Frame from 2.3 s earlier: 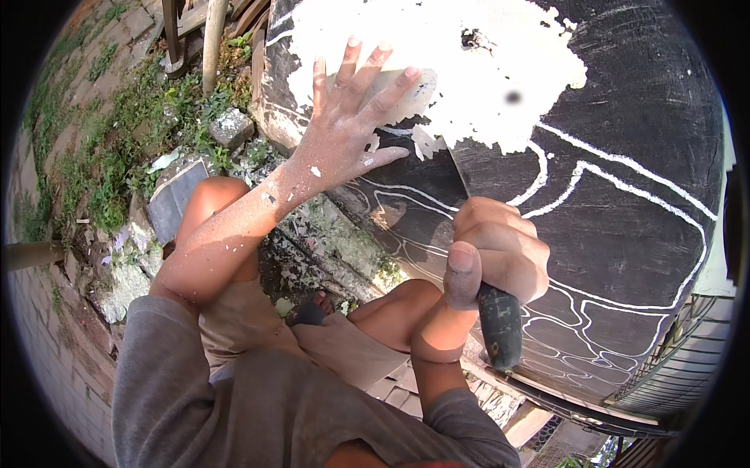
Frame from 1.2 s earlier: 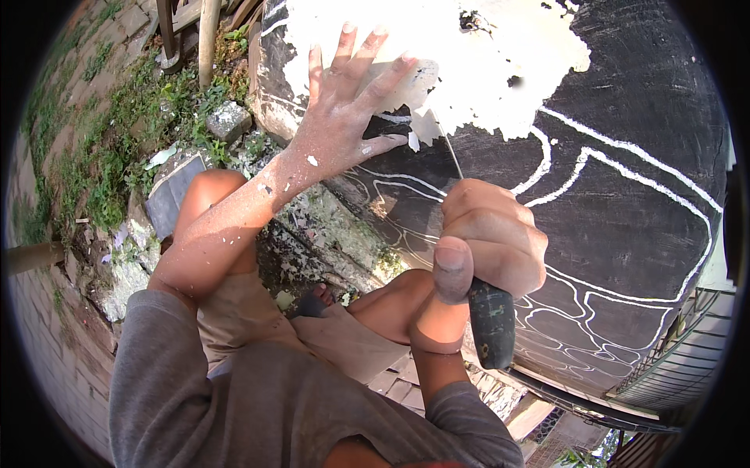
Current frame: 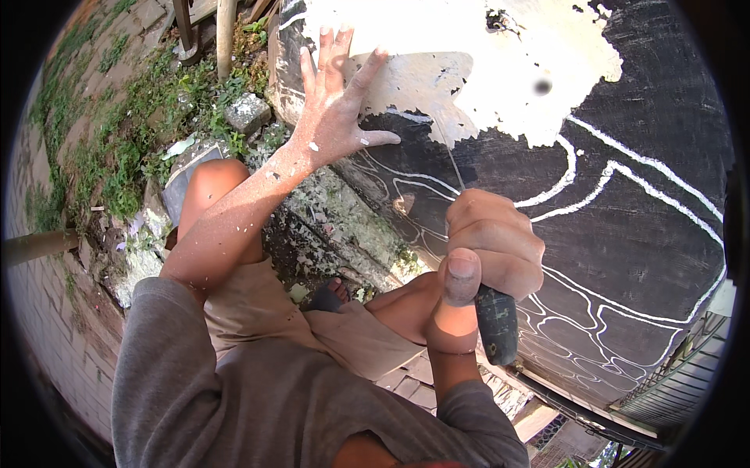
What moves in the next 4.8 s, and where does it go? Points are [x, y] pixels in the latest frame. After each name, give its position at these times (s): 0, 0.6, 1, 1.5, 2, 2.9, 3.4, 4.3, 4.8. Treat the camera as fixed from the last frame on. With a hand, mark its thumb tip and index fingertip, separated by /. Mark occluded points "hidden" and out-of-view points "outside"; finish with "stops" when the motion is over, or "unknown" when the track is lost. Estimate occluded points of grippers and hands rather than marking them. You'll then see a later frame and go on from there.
metal paint scraper with green-black handle: [471, 211] [458, 203] [455, 203] [449, 207] [447, 214] [453, 221] [439, 210] [443, 212] [448, 214]
right hand: [454, 246]/[465, 259] [429, 217]/[443, 243] [432, 209]/[444, 243] [421, 228]/[436, 250] [414, 234]/[430, 255] [424, 246]/[436, 261] [405, 221]/[424, 244] [409, 223]/[427, 242] [415, 245]/[436, 257]

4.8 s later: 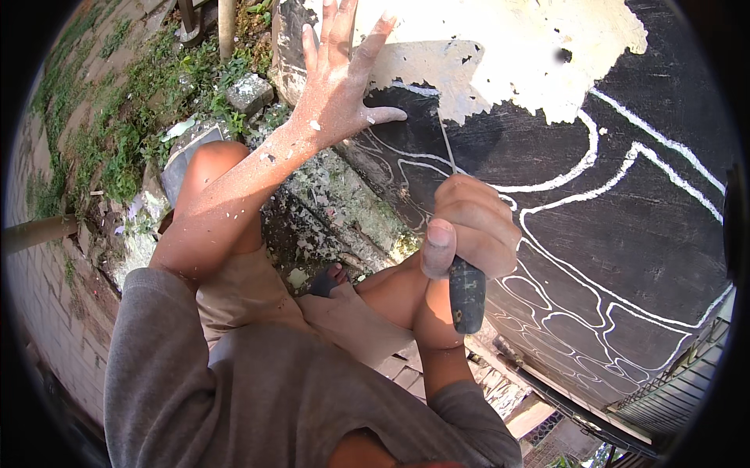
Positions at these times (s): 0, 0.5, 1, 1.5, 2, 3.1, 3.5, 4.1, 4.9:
metal paint scraper with green-black handle: [458, 194] [431, 161] [439, 174] [442, 188] [430, 171] [431, 171] [457, 192] [429, 177] [452, 195]
right hand: [419, 227]/[442, 243] [415, 170]/[420, 194] [428, 188]/[434, 212] [419, 221]/[424, 230] [422, 194]/[425, 217] [419, 193]/[423, 214] [454, 199]/[448, 218] [424, 185]/[425, 207] [424, 207]/[429, 225]

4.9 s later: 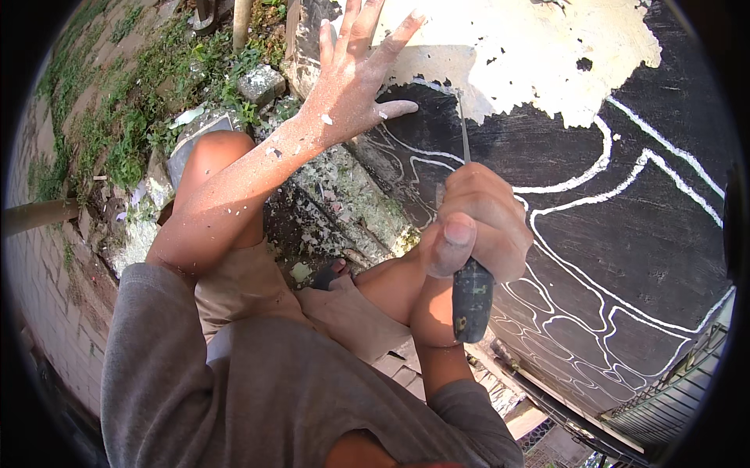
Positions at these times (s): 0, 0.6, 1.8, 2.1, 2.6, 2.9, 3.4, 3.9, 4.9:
metal paint scraper with green-black handle: [469, 184] [455, 167] [453, 188] [465, 180] [453, 186] [471, 199] [461, 183] [446, 169] [451, 190]
right hand: [442, 194]/[443, 214] [461, 201]/[454, 214] [427, 216]/[439, 232] [448, 211]/[451, 226] [430, 205]/[438, 224] [449, 220]/[451, 237] [438, 199]/[445, 225] [422, 185]/[434, 217] [417, 189]/[431, 216]

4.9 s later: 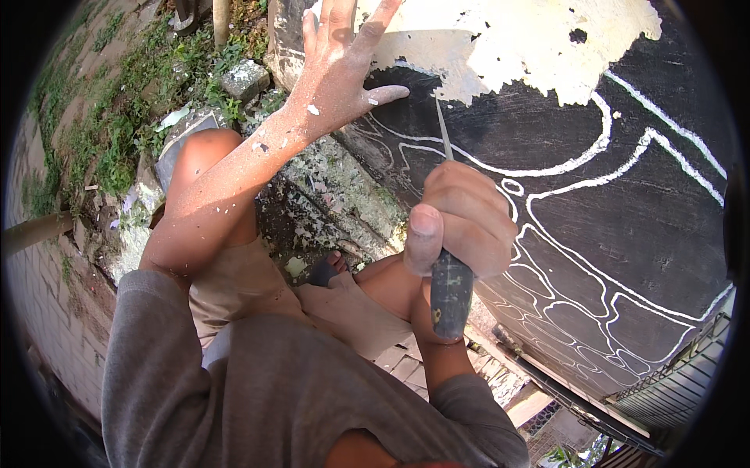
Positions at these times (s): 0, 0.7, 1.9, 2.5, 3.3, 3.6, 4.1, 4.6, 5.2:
metal paint scraper with green-black handle: [451, 183] [463, 179] [429, 156] [425, 153] [560, 281] [581, 311] [556, 266] [664, 334] [627, 258]
left hand: [406, 83]/outside [404, 83]/outside [363, 67]/outside [376, 55]/outside outside/[450, 450] [346, 226]/[350, 176] [512, 179]/[478, 172] [654, 25]/outside [483, 7]/outside
right hand: [415, 182]/[430, 210] [448, 196]/[445, 218] [380, 159]/[401, 197] [381, 166]/[406, 193] [545, 371]/[532, 294] [588, 362]/[572, 305] [593, 361]/[584, 317] [634, 447]/[644, 407] [590, 391]/[582, 337]

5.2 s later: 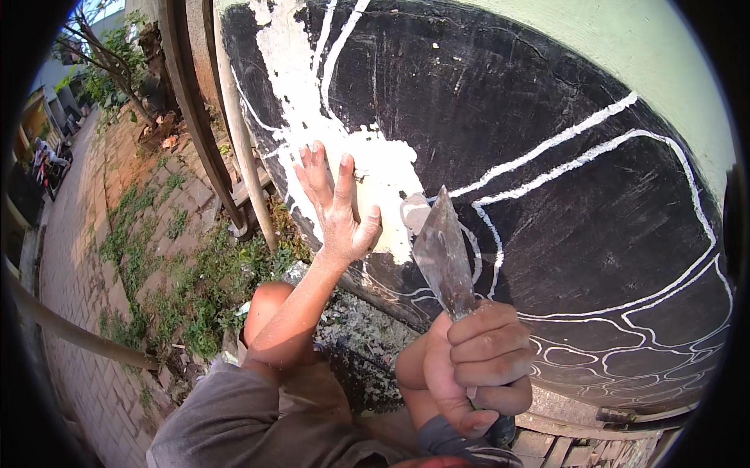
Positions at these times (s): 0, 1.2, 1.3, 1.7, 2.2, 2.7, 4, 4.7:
metal paint scraper with green-black handle: [461, 304] [445, 275] [436, 275] [454, 259] [397, 298] [385, 244] [350, 235] [347, 236]
left hand: [378, 202]/[351, 154] [381, 207]/[350, 155] [381, 208]/[350, 156] [380, 219]/[356, 170] [385, 287]/[422, 252] [393, 206]/[407, 208] [350, 177]/[375, 183] [363, 171]/[379, 172]
right hand: [483, 407]/[473, 370] [455, 382]/[447, 348] [443, 390]/[439, 356] [472, 382]/[462, 339] [401, 393]/[419, 350] [374, 289]/[397, 251] [334, 294]/[346, 267] [328, 298]/[325, 281]

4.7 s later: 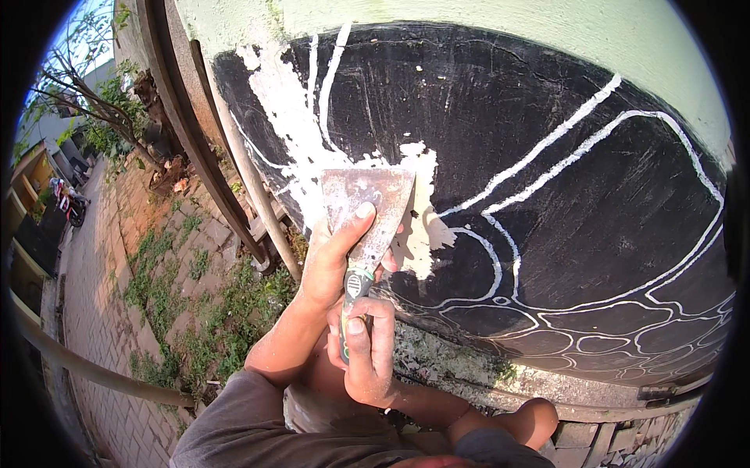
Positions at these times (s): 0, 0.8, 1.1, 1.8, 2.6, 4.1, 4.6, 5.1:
metal paint scraper with green-black handle: [362, 259] [364, 213] [363, 235] [376, 247] [371, 252] [366, 245] [363, 218] [357, 236]
left hand: [368, 195]/[384, 192] [366, 156]/[392, 169] [368, 165]/[395, 185] [381, 162]/[414, 187] [367, 197]/[396, 220] [367, 177]/[399, 208] [360, 147]/[398, 179] [357, 162]/[391, 190]
right hand: [351, 319]/[347, 304] [349, 292]/[341, 277] [358, 306]/[349, 292] [374, 310]/[362, 295] [368, 320]/[357, 309] [363, 309]/[350, 297] [362, 297]/[346, 284] [365, 303]/[348, 290]

